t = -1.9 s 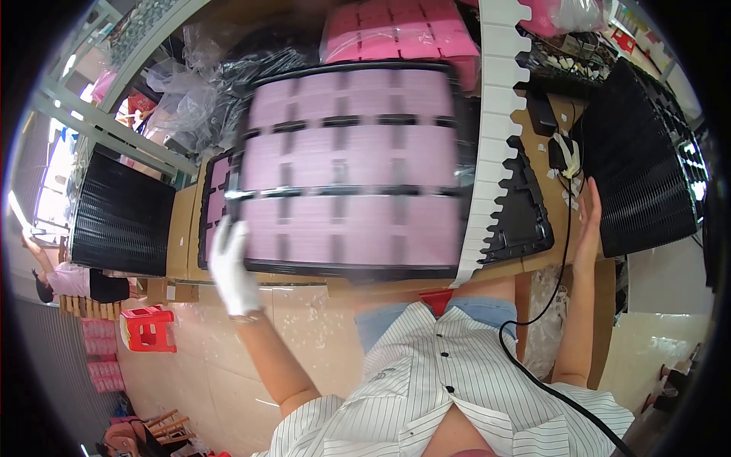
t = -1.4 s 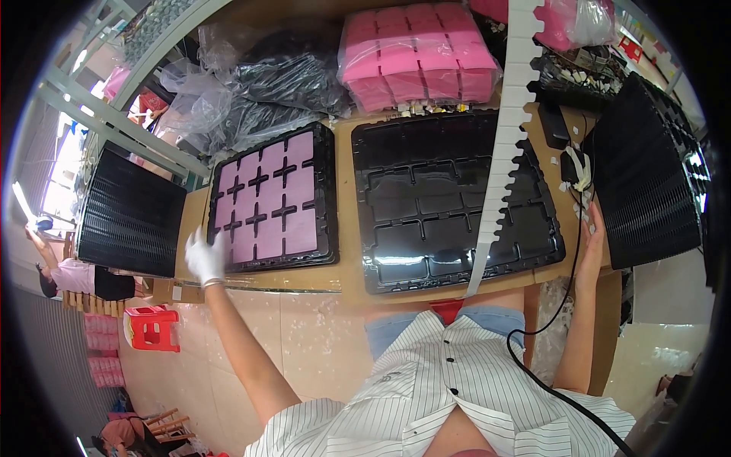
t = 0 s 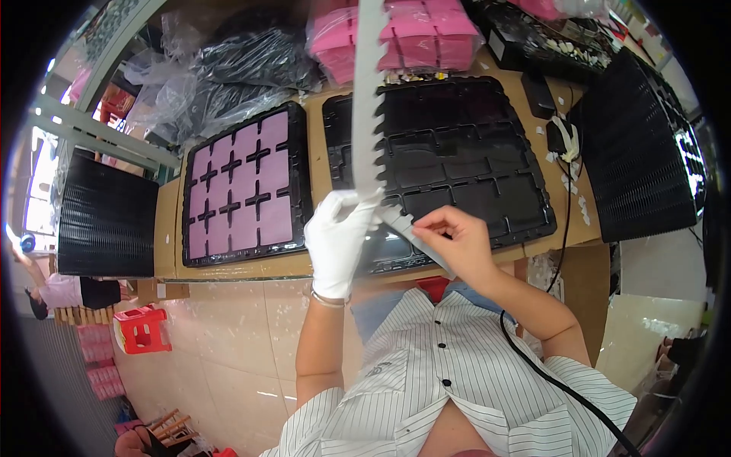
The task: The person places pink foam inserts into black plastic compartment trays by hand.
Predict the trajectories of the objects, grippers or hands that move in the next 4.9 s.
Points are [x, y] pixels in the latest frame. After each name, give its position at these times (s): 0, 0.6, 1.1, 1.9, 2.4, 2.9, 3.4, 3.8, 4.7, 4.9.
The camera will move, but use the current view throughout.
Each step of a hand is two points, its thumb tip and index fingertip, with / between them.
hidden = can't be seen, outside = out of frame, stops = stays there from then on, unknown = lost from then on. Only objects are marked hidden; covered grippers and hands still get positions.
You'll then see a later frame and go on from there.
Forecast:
long white strip of adhesive tabs: [367, 149] [303, 131] [319, 107] [336, 139] [362, 108] [317, 115] [367, 71] [398, 125] [391, 134] [389, 131]
small white backing paper tab: hidden hidden hidden hidden hidden hidden hidden [427, 189] [478, 107] [476, 102]
left hand: [376, 195]/[368, 196] [298, 186]/[300, 189] [307, 153]/[307, 163] [315, 137]/[313, 133] [356, 82]/[352, 85] [318, 112]/[319, 112] [357, 75]/[357, 77] [387, 145]/[385, 144] [379, 158]/[377, 155] [384, 155]/[382, 152]
right hand: [417, 233]/[418, 224] [369, 118]/[373, 114] [364, 175]/[352, 182] [369, 135]/[371, 129] [383, 128]/[367, 128] [367, 136]/[357, 132] [433, 86]/[421, 98] [431, 182]/[431, 177] [478, 102]/[483, 101] [476, 94]/[479, 95]

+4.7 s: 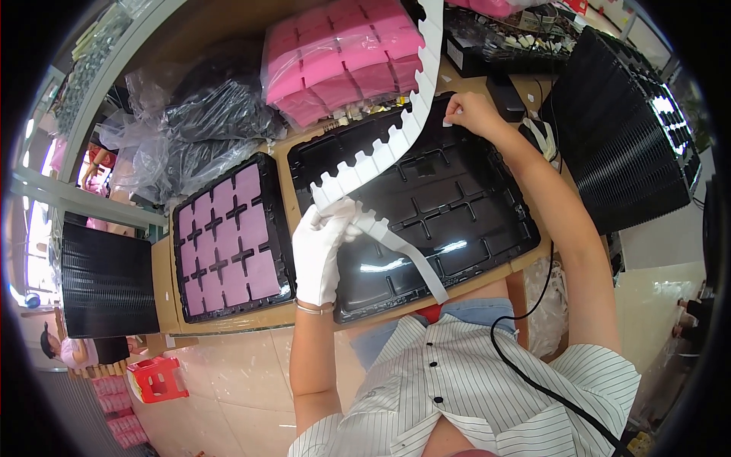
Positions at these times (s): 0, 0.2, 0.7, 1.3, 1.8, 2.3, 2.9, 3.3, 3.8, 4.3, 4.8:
long white strip of adhesive tabs: [360, 171] [357, 168] [393, 135] [406, 117] [428, 108] [413, 102] [432, 93] [389, 211] [289, 238] [285, 236] [300, 233]
small white backing paper tab: [448, 122] [444, 118] hidden hidden hidden hidden [469, 155] stops
left hand: [346, 205]/[346, 200] [351, 201]/[350, 195] [391, 151]/[393, 148] [406, 123]/[407, 121] [433, 107]/[427, 107] [415, 102]/[411, 100] [424, 73]/[424, 83] [362, 236]/[364, 237] [315, 281]/[315, 279] [303, 284]/[306, 290] [306, 283]/[308, 288]
right hand: [446, 118]/[451, 116] [442, 112]/[446, 112] [442, 206]/[433, 207] [463, 134]/[457, 127] [469, 131]/[462, 130] [461, 128]/[441, 124] [487, 112]/[470, 118] [403, 264]/[407, 260] [367, 320]/[366, 318] [364, 263]/[372, 258] [370, 281]/[375, 275]

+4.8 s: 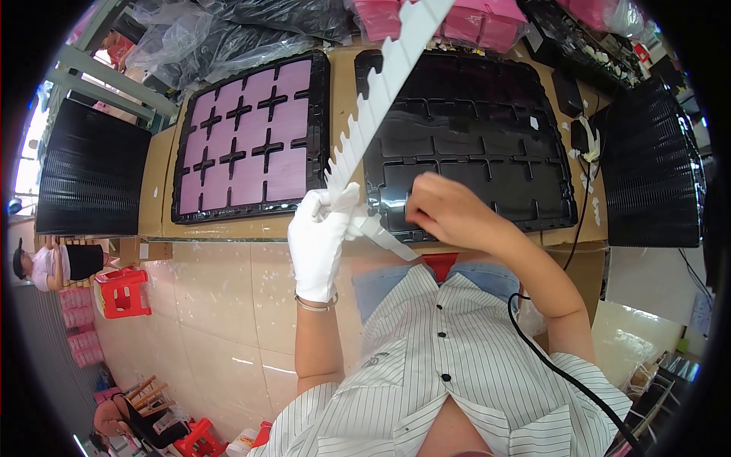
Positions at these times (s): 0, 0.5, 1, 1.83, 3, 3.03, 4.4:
long white strip of adhesive tabs: [360, 131] [466, 144] [477, 156] [394, 41] [348, 48] [347, 48] outside
left hand: [351, 189]/[347, 198] [415, 191]/[409, 170] [458, 175]/[455, 175] [452, 177]/[444, 180] [451, 177]/[445, 181] [451, 177]/[445, 182] [449, 238]/[444, 223]
right hand: [412, 208]/[421, 203] [457, 209]/[445, 200] [483, 241]/[486, 234] [539, 182]/[547, 183] [560, 185]/[564, 186] [560, 173]/[561, 174] [550, 306]/[554, 309]

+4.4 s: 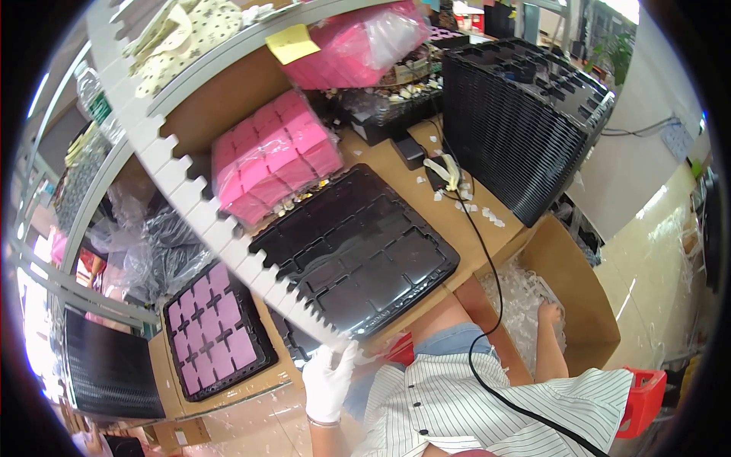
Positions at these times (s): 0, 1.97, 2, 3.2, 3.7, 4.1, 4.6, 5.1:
long white strip of adhesive tabs: [206, 217] [295, 190] stops
pink foam insert sheet: hidden [267, 175] [268, 175] [274, 192] [265, 183] [284, 202] [334, 261] [343, 269]
pink foam insert sheet: hidden hidden hidden hidden hidden [257, 177] [278, 212] [283, 220]
left hand: [353, 346]/[344, 338] [229, 225]/[224, 221] [242, 218]/[233, 211] [222, 214]/[234, 208] [195, 205]/[200, 197] [230, 243]/[234, 239] [288, 314]/[258, 299] [307, 336]/[300, 328]
right hand: [549, 300]/[555, 297] [257, 175]/[261, 176] [257, 174]/[261, 175] [320, 227]/[315, 220] [300, 197]/[290, 185] [337, 170]/[331, 174] [406, 242]/[404, 213] [428, 258]/[423, 227]

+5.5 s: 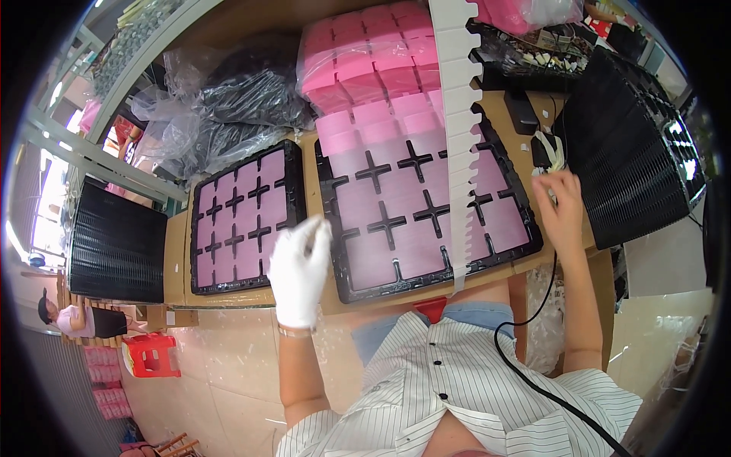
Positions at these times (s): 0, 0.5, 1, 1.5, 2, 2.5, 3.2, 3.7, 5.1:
pink foam insert sheet: [386, 123] [393, 120] [384, 92] [361, 36] stops
left hand: [326, 228]/[316, 220] [328, 100]/[332, 100] [313, 96]/[315, 83] [278, 43]/[276, 31] [282, 75]/[269, 68] [387, 170]/[388, 153] [359, 216]/[352, 215] [370, 255]/[368, 241] [330, 259]/[323, 240]
right hand: [535, 184]/[538, 178] [445, 80]/[448, 90] [459, 67]/[449, 66] [444, 9]/[436, 6] [444, 37]/[446, 30] [454, 148]/[445, 138] [497, 191]/[492, 185] [505, 230]/[498, 217] [384, 274]/[376, 267]

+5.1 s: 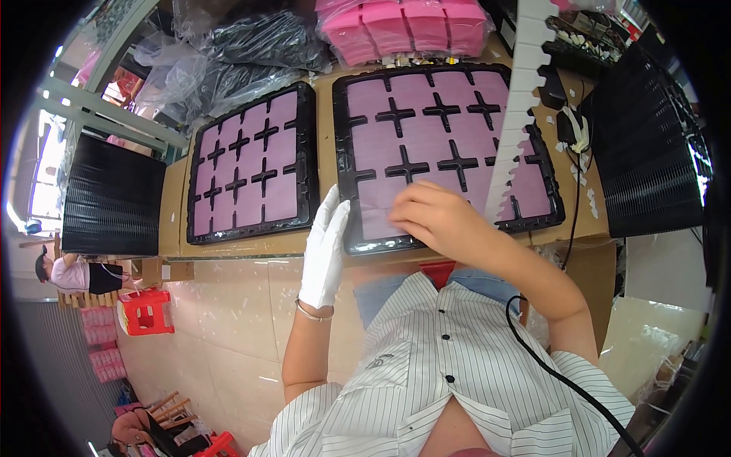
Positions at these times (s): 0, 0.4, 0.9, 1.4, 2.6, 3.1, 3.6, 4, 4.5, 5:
black plastic compartment tray: [443, 157] [443, 157] [443, 157] [443, 157] [430, 148] [435, 139] [234, 164] [247, 163] stops
pink foam insert sheet: [443, 157] [437, 152] [426, 147] [425, 146] [423, 147] [430, 139] [232, 164] [244, 164] stops
left hand: [343, 205]/[335, 186] [348, 205]/[348, 188] [349, 207]/[347, 189] [352, 208]/[347, 189] [346, 206]/[348, 188] [366, 208]/[351, 190] [174, 220]/[174, 216] [271, 160]/[249, 144] [314, 186]/[304, 145] [492, 200]/[479, 182]
right hand: [402, 226]/[394, 218] [392, 226]/[382, 223] [386, 238]/[381, 220] [404, 216]/[408, 209] [392, 251]/[386, 219] [611, 297]/[588, 236] [606, 197]/[591, 181] [559, 181]/[547, 164] [542, 195]/[532, 170] [478, 231]/[486, 206]

